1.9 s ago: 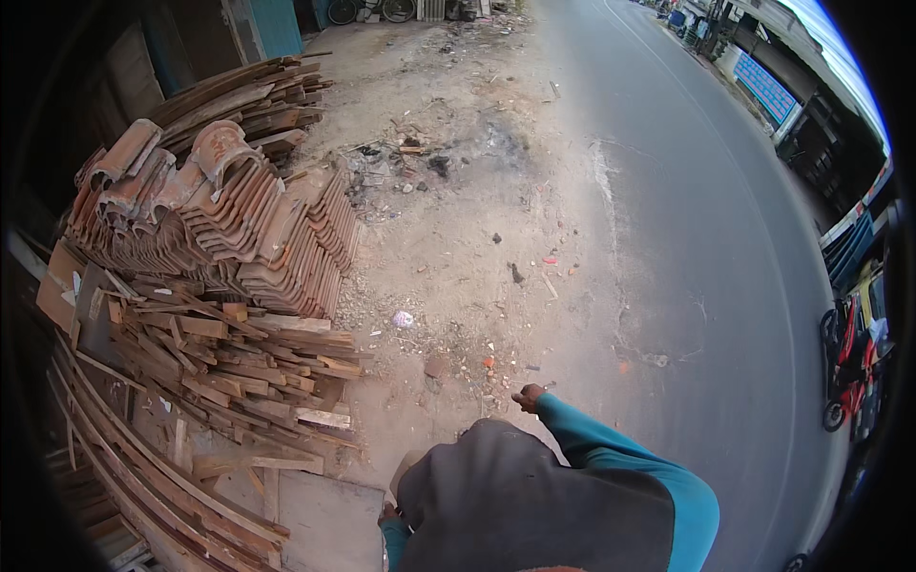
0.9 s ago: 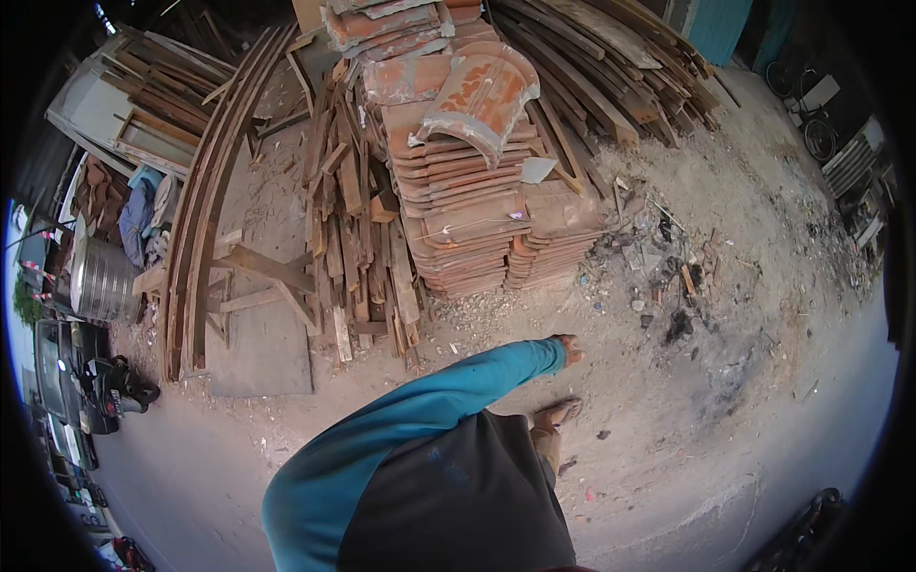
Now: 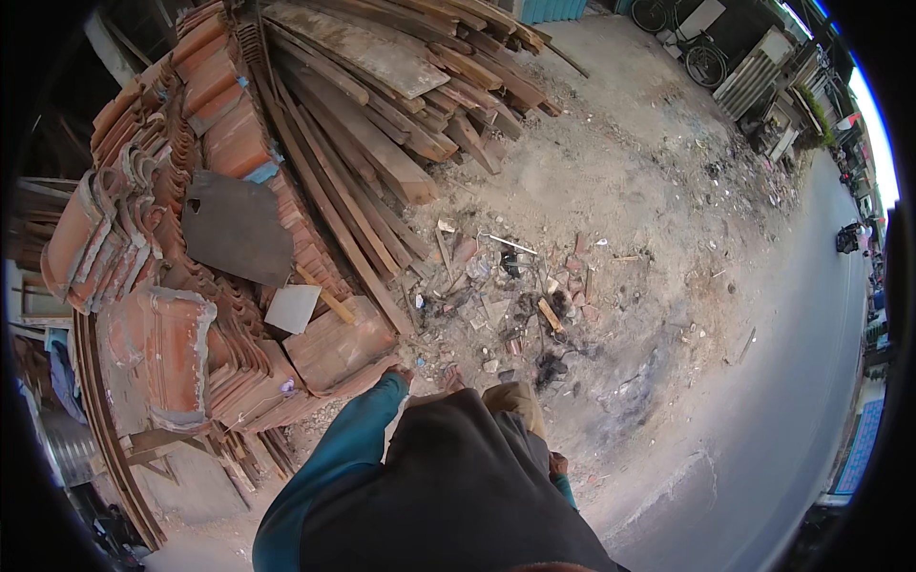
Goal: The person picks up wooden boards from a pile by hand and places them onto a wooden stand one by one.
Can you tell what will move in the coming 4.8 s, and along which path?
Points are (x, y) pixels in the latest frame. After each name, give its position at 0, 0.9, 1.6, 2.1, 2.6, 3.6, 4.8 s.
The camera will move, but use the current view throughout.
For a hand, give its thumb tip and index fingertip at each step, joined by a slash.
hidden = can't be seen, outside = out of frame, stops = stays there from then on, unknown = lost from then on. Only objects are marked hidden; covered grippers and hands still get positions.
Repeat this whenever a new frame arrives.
left hand: (414, 372)/(408, 374) (466, 260)/(457, 270) (492, 153)/(489, 162) (510, 247)/(519, 253) (542, 180)/(541, 191) (524, 187)/(527, 194) (561, 185)/(559, 195)
right hand: (547, 450)/(547, 455) (625, 252)/(622, 259) (594, 115)/(594, 124) (523, 42)/(529, 34) (499, 40)/(509, 31) (489, 38)/(487, 38) (477, 59)/(483, 59)

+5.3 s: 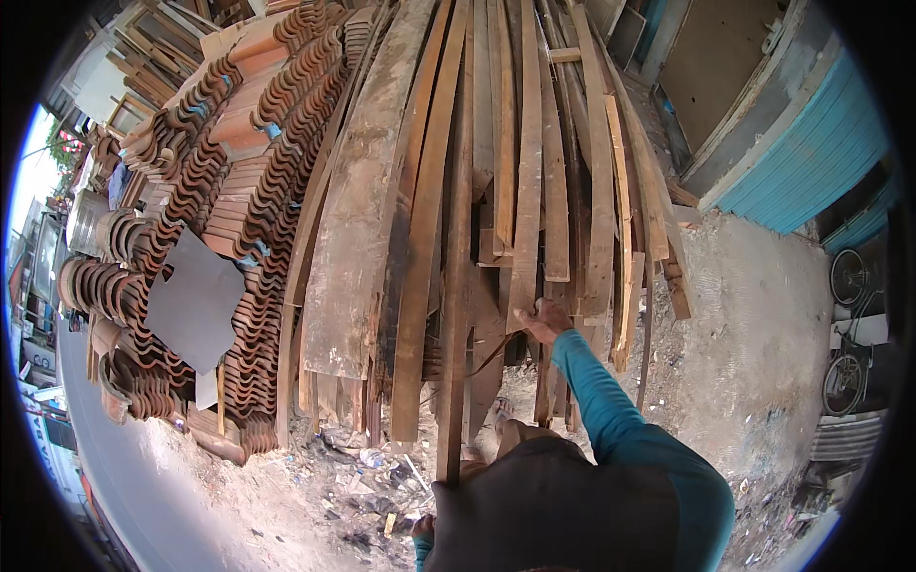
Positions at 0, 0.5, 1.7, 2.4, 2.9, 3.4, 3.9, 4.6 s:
long wooden beam with white paint patch and attached block: (552, 146) (561, 149) (562, 152) (588, 134) (564, 211) (562, 218) (596, 200) (602, 203)
long narrow grey-brown wooden plank: (530, 160) (537, 178) (537, 178) (537, 178) (537, 178) (549, 250) (550, 234) (471, 224)
left hand: (429, 509)/(428, 508) (416, 510)/(417, 508) (430, 517)/(436, 521) (435, 531)/(436, 528) (439, 525)/(441, 521) (561, 443)/(529, 423) (551, 441)/(534, 425) (443, 447)/(446, 443)
right hand: (523, 311)/(541, 304) (551, 258)/(573, 257) (558, 243)/(567, 248) (606, 204)/(599, 205) (572, 354)/(569, 349) (583, 365)/(576, 364) (617, 374)/(613, 373) (615, 380)/(607, 379)

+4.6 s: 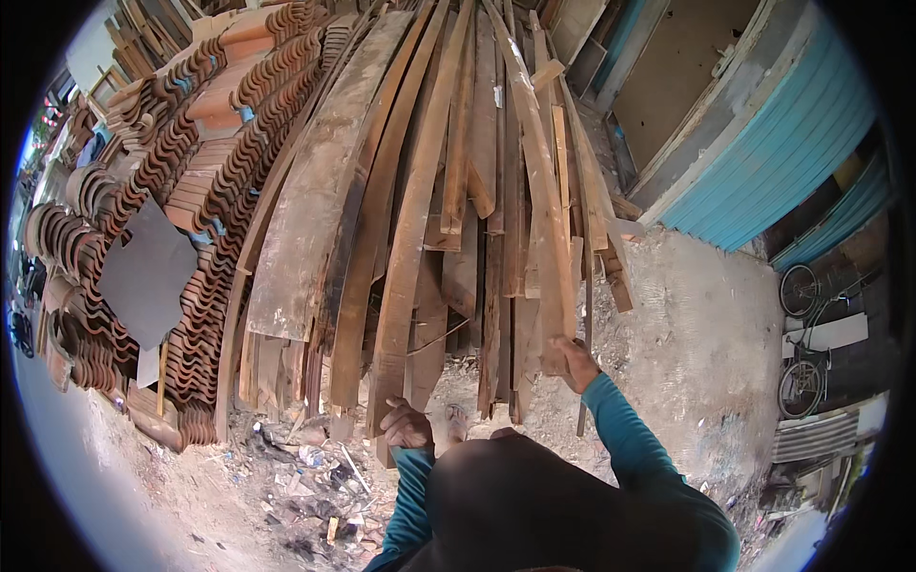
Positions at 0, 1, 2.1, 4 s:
long wooden beam with white paint patch and attached block: (535, 154) (511, 206) (535, 216) (556, 426)
long narrow grey-brown wooden plank: (419, 186) (410, 257) stops
left hand: (383, 409)/(386, 400) (396, 460)/(418, 456) (540, 380)/(497, 346) outside
right hand: (557, 341)/(549, 343) (511, 346)/(505, 339) (499, 415)/(503, 406) (522, 558)/(514, 549)

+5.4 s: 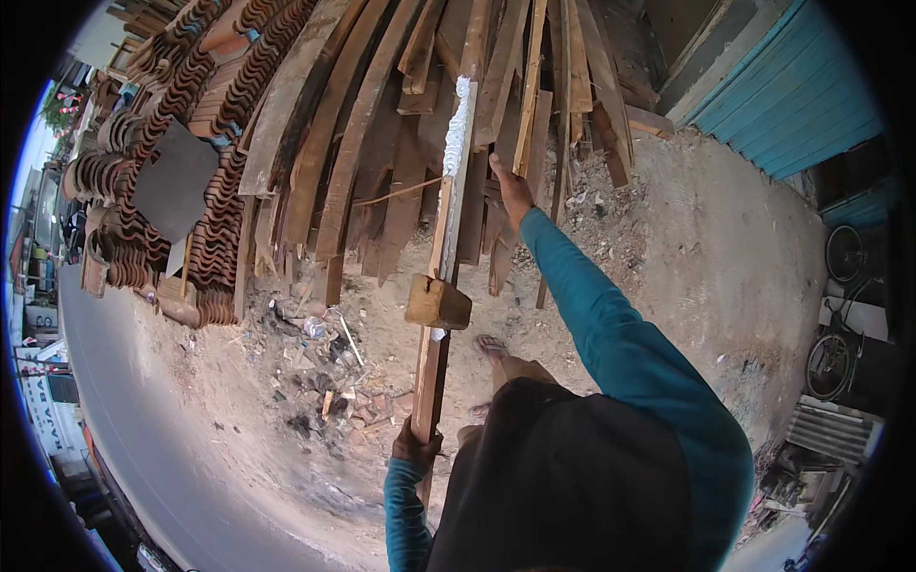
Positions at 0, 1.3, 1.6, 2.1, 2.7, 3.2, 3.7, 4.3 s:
long wooden beam with white paint patch and attached block: (451, 200) (443, 367) (422, 369) (411, 431) (335, 469) (218, 447) (169, 443) (129, 418)
left hand: (441, 437)/(418, 415) (419, 501)/(389, 493) (405, 501)/(382, 495) (400, 527)/(386, 529) (349, 519)/(337, 520) (271, 484)/(257, 485) (226, 467)/(216, 468) (182, 440)/(173, 441)
right hand: (495, 161)/(497, 167) (476, 156)/(451, 168) (464, 176)/(458, 170) (438, 270)/(433, 262) (314, 346)/(309, 315) (122, 373)/(122, 354) (85, 410)/(86, 398) (62, 391)/(67, 383)

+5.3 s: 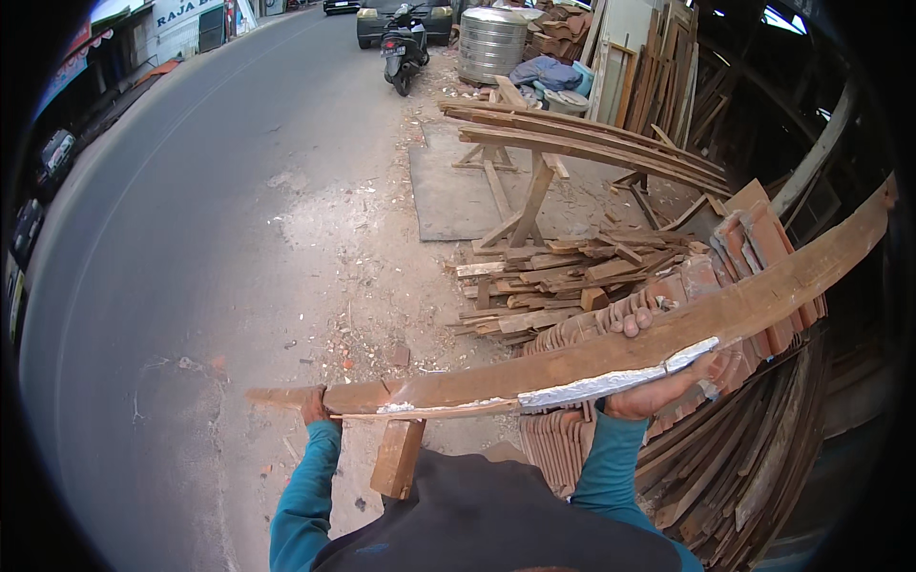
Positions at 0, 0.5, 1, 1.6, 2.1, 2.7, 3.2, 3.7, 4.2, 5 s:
long wooden beam with white paint patch and attached block: (522, 383) (516, 256) (537, 215) (531, 219) (551, 197) (570, 168) (596, 138) (585, 115) (527, 100) (492, 99)
left hand: (333, 404)/(323, 390) (316, 383)/(305, 366) (311, 359)/(304, 346) (310, 346)/(302, 336) (332, 287)/(327, 276) (391, 208)/(385, 205) (467, 163)/(463, 155) (513, 123)/(511, 112) (472, 140)/(478, 124) (343, 130)/(341, 118)
right hand: (712, 352)/(673, 304) (592, 208)/(553, 197) (562, 200)/(537, 198) (547, 201)/(529, 205) (562, 189)/(550, 200) (485, 238)/(482, 255) (502, 325)/(494, 337) (474, 374)/(463, 382) (477, 316)/(472, 326) (466, 306)/(461, 314)

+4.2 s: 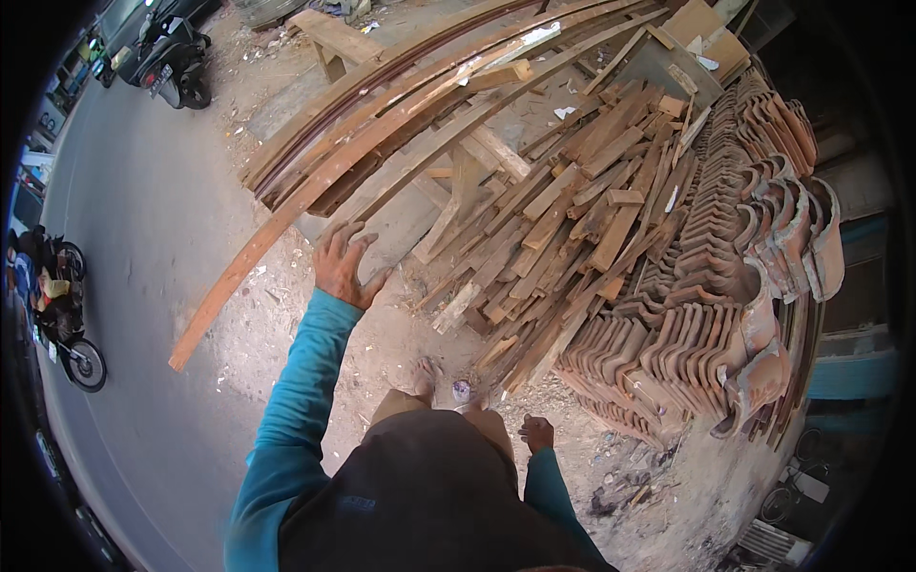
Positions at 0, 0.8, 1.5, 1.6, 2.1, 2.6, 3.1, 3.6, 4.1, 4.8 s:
long wooden beam with white paint patch and attached block: (429, 97) (348, 142) (314, 140) (307, 137) (298, 138) (325, 129) (282, 148) (337, 144) (351, 112) (303, 97)
left hand: (386, 271)/(373, 234) (201, 365)/(178, 336) (215, 361)/(206, 336) (214, 363)/(206, 337) (205, 366)/(199, 336) (221, 352)/(219, 336) (200, 373)/(194, 344) (234, 369)/(229, 352) (248, 371)/(245, 358) (248, 274)/(264, 275)
right hand: (527, 418)/(526, 424) (507, 408)/(504, 413) (224, 317)/(245, 314) (208, 317)/(230, 312) (202, 315)/(214, 309) (219, 307)/(238, 309) (200, 318)/(210, 317) (221, 330)/(236, 330) (236, 331)/(246, 333) (250, 242)/(287, 248)

